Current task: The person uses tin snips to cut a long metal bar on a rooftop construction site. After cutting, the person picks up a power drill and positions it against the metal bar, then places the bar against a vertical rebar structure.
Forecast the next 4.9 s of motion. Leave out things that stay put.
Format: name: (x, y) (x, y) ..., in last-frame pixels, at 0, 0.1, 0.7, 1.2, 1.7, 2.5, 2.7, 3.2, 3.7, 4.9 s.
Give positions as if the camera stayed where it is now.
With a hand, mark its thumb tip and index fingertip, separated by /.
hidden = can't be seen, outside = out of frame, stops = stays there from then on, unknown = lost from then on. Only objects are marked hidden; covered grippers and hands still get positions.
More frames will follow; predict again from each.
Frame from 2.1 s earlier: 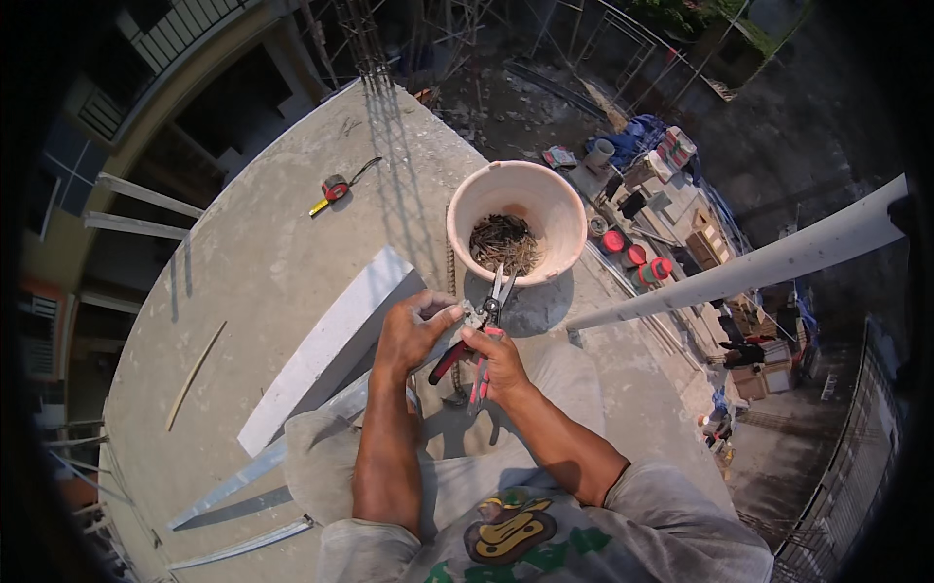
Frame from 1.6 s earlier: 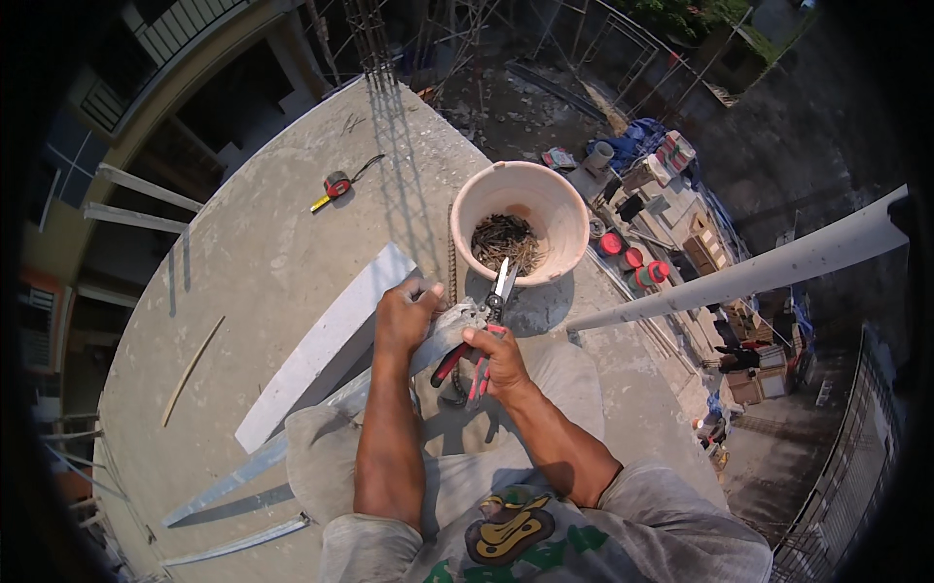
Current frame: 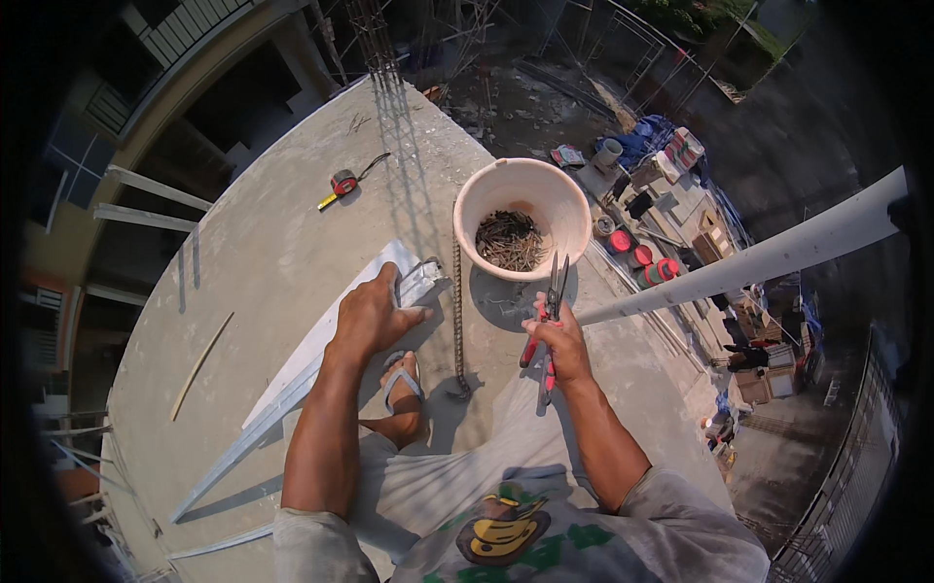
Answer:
long galvanized square metal bar: (299, 391) (294, 390) (287, 401) (293, 395) (297, 397) (300, 405) (299, 407) (303, 404) (280, 396) (202, 405)
red-handled tin snips: (550, 318) (552, 313) (488, 332) (492, 334) (493, 337) (496, 313) (495, 314) (509, 321) (494, 369) (462, 358)
left hand: (427, 319)/(397, 281) (427, 315)/(396, 279) (432, 326)/(404, 283) (432, 318)/(407, 281) (432, 322)/(415, 283) (447, 336)/(428, 301) (447, 339)/(428, 304) (447, 335)/(420, 295) (436, 286)/(411, 277) (203, 513)/(237, 504)
right hand: (530, 324)/(523, 302) (536, 325)/(530, 300) (470, 346)/(468, 319) (471, 355)/(474, 329) (471, 357)/(480, 334) (505, 338)/(502, 294) (503, 335)/(497, 288) (509, 340)/(509, 292) (484, 340)/(493, 347) (246, 295)/(269, 263)

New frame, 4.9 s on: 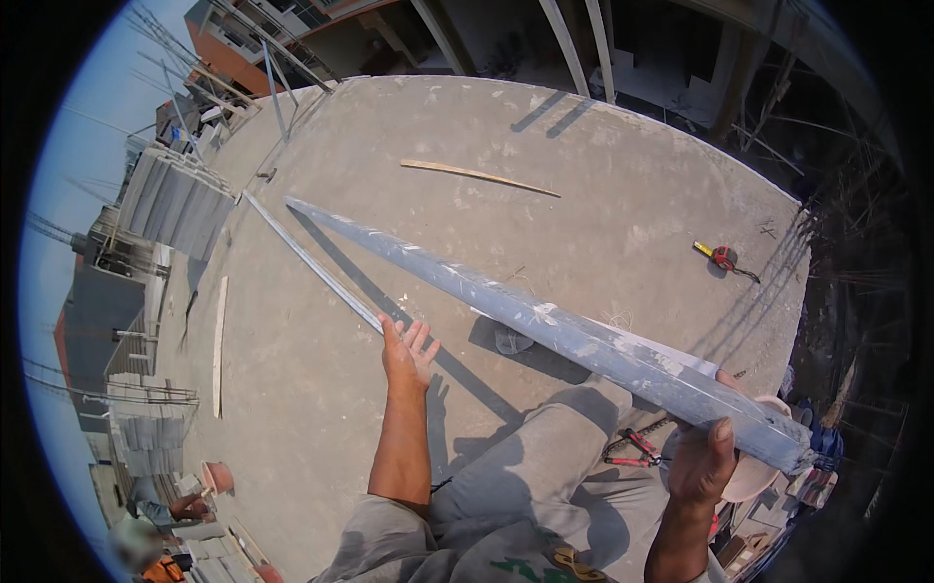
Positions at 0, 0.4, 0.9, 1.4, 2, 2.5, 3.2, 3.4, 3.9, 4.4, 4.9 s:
long galvanized square metal bar: (555, 328) (451, 292) (179, 457) (133, 485) hidden hidden hidden hidden hidden hidden hidden
left hand: (381, 311)/(403, 320) (378, 248)/(421, 257) (250, 358)/(294, 354) (159, 383)/(211, 384) unknown

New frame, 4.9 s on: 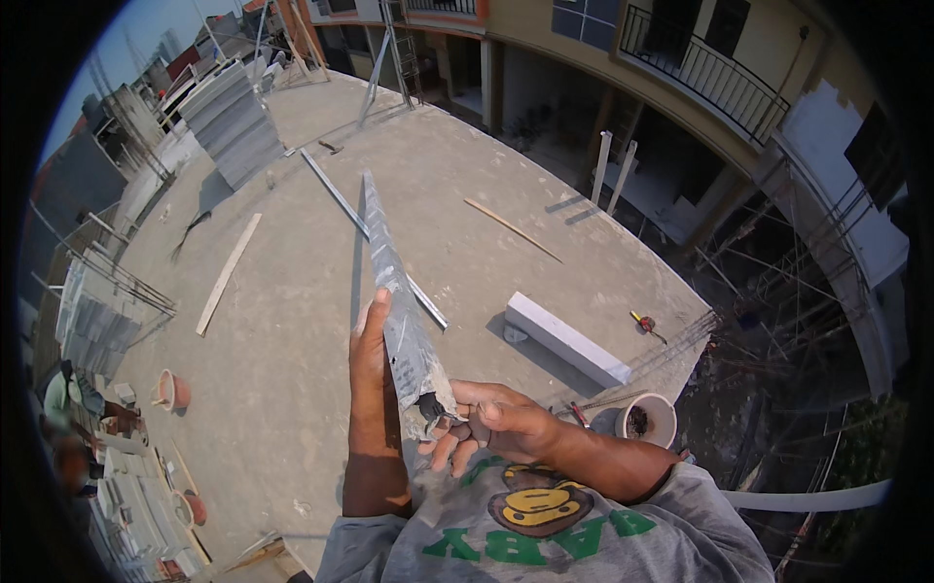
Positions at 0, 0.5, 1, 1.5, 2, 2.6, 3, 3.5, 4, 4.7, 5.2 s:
long galvanized square metal bar: (400, 310) (390, 296) (392, 294) (403, 291) (417, 294) (409, 293) (416, 293) (381, 270) (363, 271) (456, 288) (455, 300)
left hand: (380, 291)/(402, 300) (367, 290)/(397, 302) (356, 284)/(399, 297) (366, 268)/(410, 289) (382, 276)/(426, 285) (370, 269)/(418, 284) (397, 271)/(420, 282) (347, 265)/(388, 252) (333, 258)/(370, 248) (479, 338)/(482, 328) (475, 322)/(484, 333)
right hand: (475, 403)/(420, 409) (430, 373)/(403, 405) (427, 346)/(396, 393) (455, 344)/(409, 397) (467, 332)/(426, 380) (455, 324)/(406, 377) (462, 338)/(396, 385) (421, 291)/(354, 322) (394, 273)/(335, 302) (513, 353)/(486, 374) (505, 404)/(513, 404)

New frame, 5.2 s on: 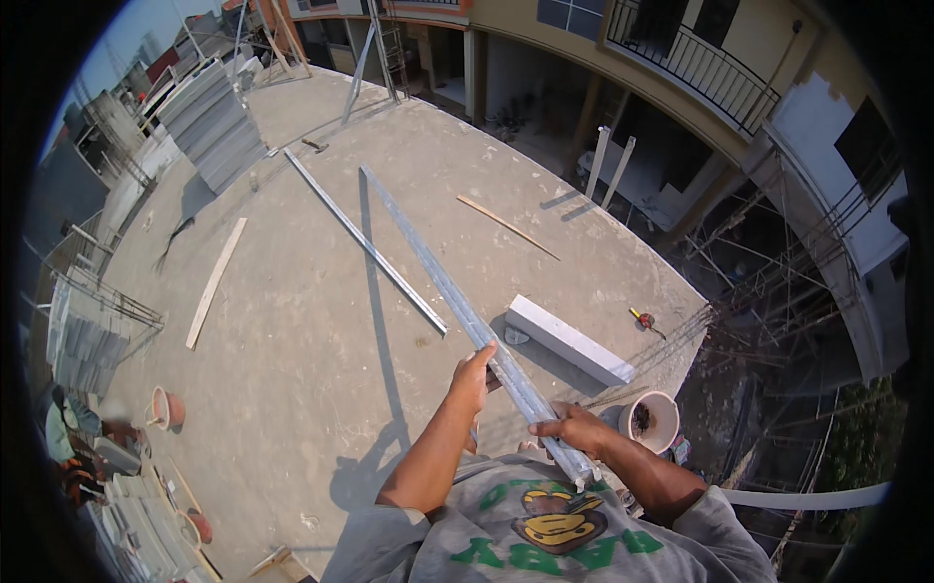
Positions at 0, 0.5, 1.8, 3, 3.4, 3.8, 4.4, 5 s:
long galvanized square metal bar: (470, 321) (463, 276) hidden (360, 269) (302, 274) (325, 257) (420, 285) (448, 307)
left hand: (491, 342)/(499, 351) (491, 304)/(495, 309) (328, 115)/(340, 111) (304, 286)/(278, 282) (352, 311)/(382, 307) (330, 261)/(367, 261) (420, 307)/(443, 314) (475, 348)/(474, 349)
right hand: (531, 430)/(536, 426) (536, 416)/(561, 400) (586, 258)/(601, 220) (669, 372)/(677, 344) (515, 433)/(531, 416) (561, 469)/(572, 443) (479, 406)/(492, 407) (480, 381)/(476, 388)

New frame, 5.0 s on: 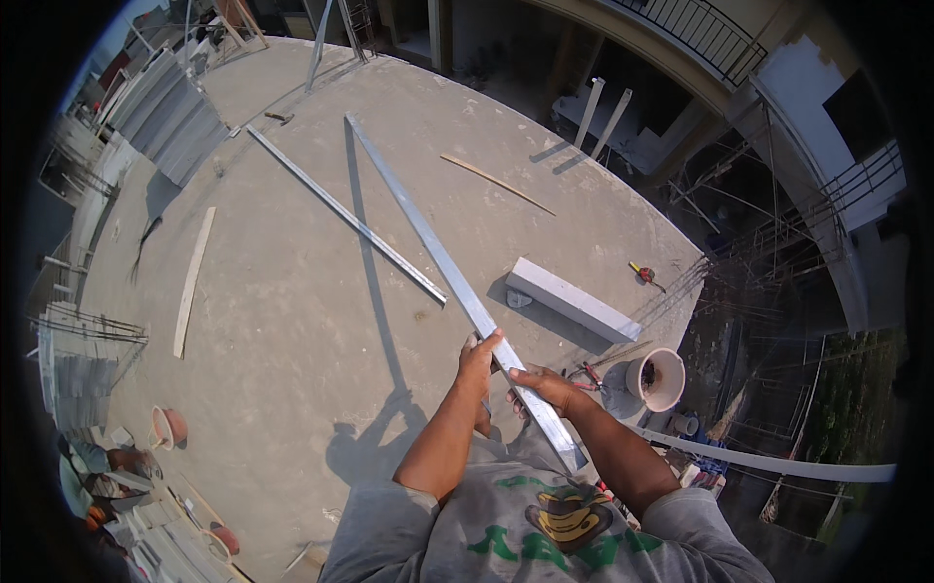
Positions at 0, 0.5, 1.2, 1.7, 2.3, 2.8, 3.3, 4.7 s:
long galvanized square metal bar: (464, 291) (486, 308) (463, 339) (453, 338) (488, 305) (532, 315) (529, 316) (522, 316)
red-handled tin snips: (588, 377) (588, 377) (588, 377) (587, 395) (621, 346) (667, 446) (651, 459) (632, 450)
left hand: (498, 332)/(494, 332) (523, 386)/(521, 386) (535, 437)/(534, 437) (538, 439)/(539, 436) (504, 418)/(543, 404) (551, 360)/(572, 362) (568, 366)/(570, 375) (564, 368)/(564, 377)
right hand: (513, 374)/(506, 378) (544, 426)/(535, 437) (599, 387)/(593, 405) (590, 391)/(589, 396) (624, 359)/(596, 356) (654, 480)/(634, 446) (638, 483)/(623, 461) (618, 463)/(606, 450)

